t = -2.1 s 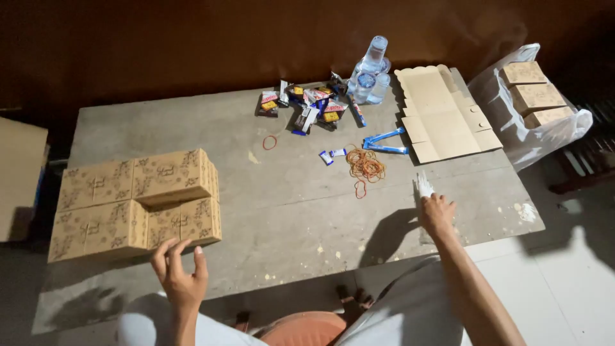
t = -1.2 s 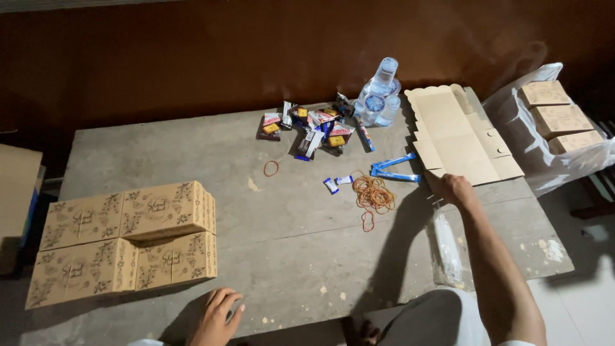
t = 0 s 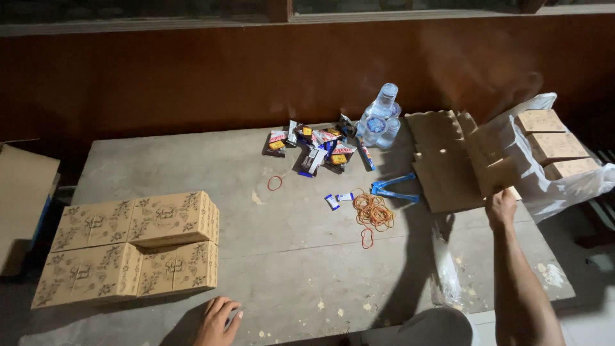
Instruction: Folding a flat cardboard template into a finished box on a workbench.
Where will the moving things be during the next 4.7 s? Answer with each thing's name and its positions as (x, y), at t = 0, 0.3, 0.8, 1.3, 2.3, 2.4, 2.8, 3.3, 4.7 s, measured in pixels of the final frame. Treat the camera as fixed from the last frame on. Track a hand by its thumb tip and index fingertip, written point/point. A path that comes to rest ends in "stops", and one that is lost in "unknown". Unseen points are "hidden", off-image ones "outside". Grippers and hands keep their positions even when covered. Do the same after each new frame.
brown cardboard box template: (488, 159) (521, 136) (324, 257) (272, 278) (283, 280) (283, 280) (280, 278) (281, 274) (280, 273)
left hand: (241, 309)/(240, 309) (241, 311)/(240, 311) (241, 336)/(245, 299) (242, 337)/(236, 298) (282, 344)/(281, 315) (290, 341)/(290, 316) (274, 333)/(272, 307) (243, 315)/(245, 308) (311, 339)/(308, 311)
right hand: (499, 182)/(490, 191) (548, 178)/(540, 171) (316, 306)/(294, 287) (268, 330)/(264, 308) (318, 333)/(309, 310) (318, 333)/(310, 308) (320, 332)/(308, 310) (339, 305)/(334, 298) (315, 311)/(309, 305)

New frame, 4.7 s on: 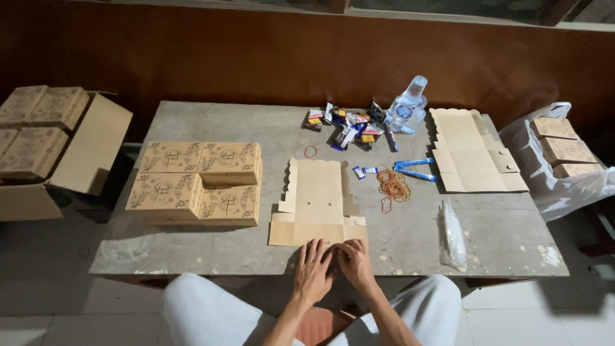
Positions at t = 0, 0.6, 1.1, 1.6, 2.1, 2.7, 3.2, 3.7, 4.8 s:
brown cardboard box template: (318, 209) (319, 207) (318, 208) (319, 208) (319, 207) (317, 217) (321, 234) (320, 233) (320, 221)
left hand: (335, 270)/(334, 248) (296, 261)/(295, 246) (292, 263)/(294, 244) (292, 263)/(295, 247) (286, 260)/(286, 247) (318, 274)/(307, 246) (292, 280)/(305, 254) (290, 274)/(294, 253) (283, 237)/(273, 240)
right hand: (340, 249)/(335, 244) (340, 252)/(337, 243) (299, 256)/(296, 244) (327, 252)/(326, 248) (357, 253)/(359, 252) (331, 276)/(339, 240) (346, 286)/(344, 256) (359, 276)/(346, 251) (363, 237)/(374, 225)

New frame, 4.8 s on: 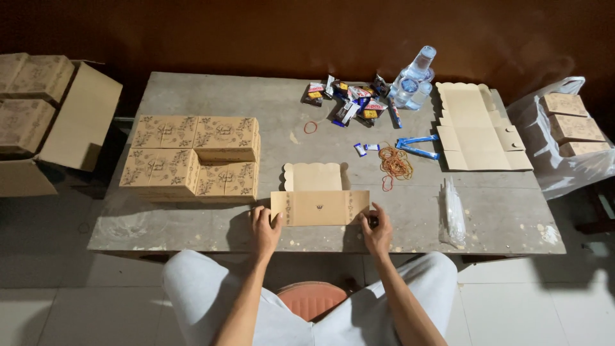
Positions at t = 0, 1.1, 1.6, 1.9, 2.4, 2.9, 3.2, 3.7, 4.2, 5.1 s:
left hand: (280, 214)/(270, 218) (328, 241)/(332, 231) (323, 239)/(325, 227) (297, 241)/(300, 229) (279, 245)/(286, 230) (282, 245)/(287, 229) (282, 244)/(287, 228) (293, 216)/(291, 218) (299, 198)/(318, 166) (296, 202)/(319, 169)
right hand: (362, 215)/(373, 203) (338, 221)/(350, 213) (336, 221)/(350, 213) (337, 220)/(350, 212) (286, 246)/(287, 229) (306, 242)/(301, 227) (341, 241)/(336, 227) (355, 218)/(358, 221) (337, 197)/(320, 175) (345, 202)/(314, 178)

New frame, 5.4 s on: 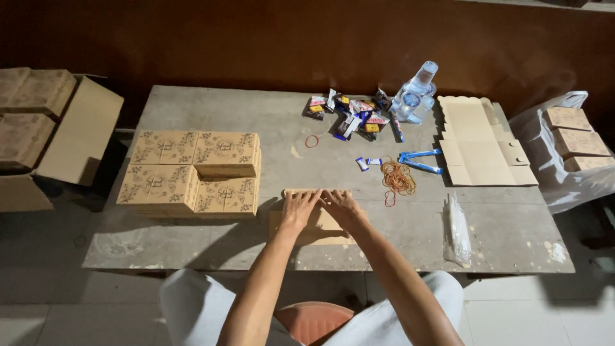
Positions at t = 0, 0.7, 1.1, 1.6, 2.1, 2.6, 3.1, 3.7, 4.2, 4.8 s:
brown cardboard box template: (317, 218) (316, 217) (319, 216) (320, 216) (315, 218) (317, 221) (320, 207) (323, 230) stops
left hand: (299, 218)/(321, 188) (299, 212)/(311, 189) (298, 212)/(304, 191) (295, 225)/(291, 197) (303, 231)/(288, 197) (300, 211)/(298, 197) (304, 228)/(310, 222) (303, 272)/(309, 268) (310, 274)/(313, 257) (320, 218)/(316, 202)
right hand: (346, 223)/(320, 201) (340, 213)/(319, 193) (345, 220)/(330, 192) (346, 236)/(348, 189) (316, 205)/(314, 185) (316, 198)/(318, 185) (318, 182)/(318, 178) (324, 214)/(321, 214) (319, 239)/(318, 235) (322, 246)/(319, 236)

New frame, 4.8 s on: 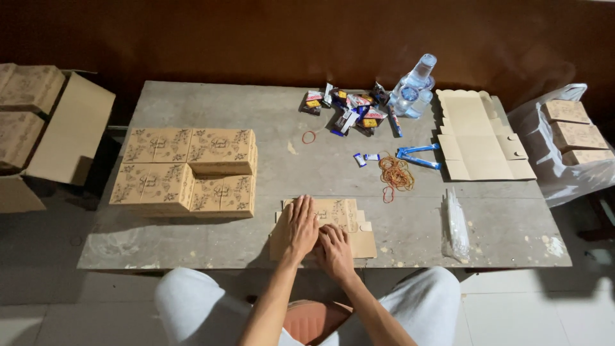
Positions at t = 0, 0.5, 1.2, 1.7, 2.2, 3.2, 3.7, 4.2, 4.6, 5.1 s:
brown cardboard box template: (323, 228) (323, 226) (322, 227) (322, 228) (322, 229) (323, 229) (325, 213) (323, 217) (324, 225) (324, 227)
left hand: (316, 217)/(313, 200) (310, 228)/(310, 199) (314, 219)/(310, 199) (332, 215)/(323, 198) (326, 216)/(321, 200) (318, 246)/(317, 235) (323, 250)/(325, 245) (320, 262)/(321, 251) (328, 271)/(320, 249) (332, 271)/(326, 267)
right hand: (319, 245)/(316, 235) (303, 221)/(308, 202) (322, 213)/(331, 196) (333, 218)/(341, 199) (332, 218)/(342, 200) (330, 213)/(329, 209) (337, 177)/(332, 174) (344, 182)/(331, 179) (333, 250)/(327, 235) (330, 259)/(328, 244)

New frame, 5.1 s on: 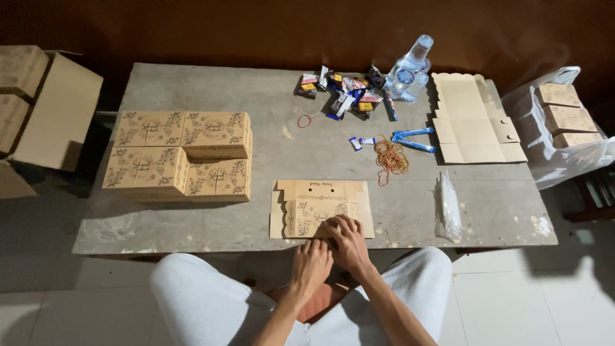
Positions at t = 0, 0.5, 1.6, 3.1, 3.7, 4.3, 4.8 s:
brown cardboard box template: (321, 209) (323, 207) (323, 207) (323, 207) (320, 210) (322, 208) (321, 190)
left hand: (330, 251)/(323, 247) (315, 198)/(312, 182) (315, 198)/(310, 180) (314, 194)/(305, 179) (283, 231)/(279, 212) (277, 233)/(278, 213) (314, 234)/(306, 218)
right hand: (328, 239)/(325, 224) (324, 237)/(324, 223) (332, 191)/(337, 178) (339, 196)/(352, 178) (320, 239)/(325, 197) (336, 181)/(344, 186) (367, 205)/(373, 198)

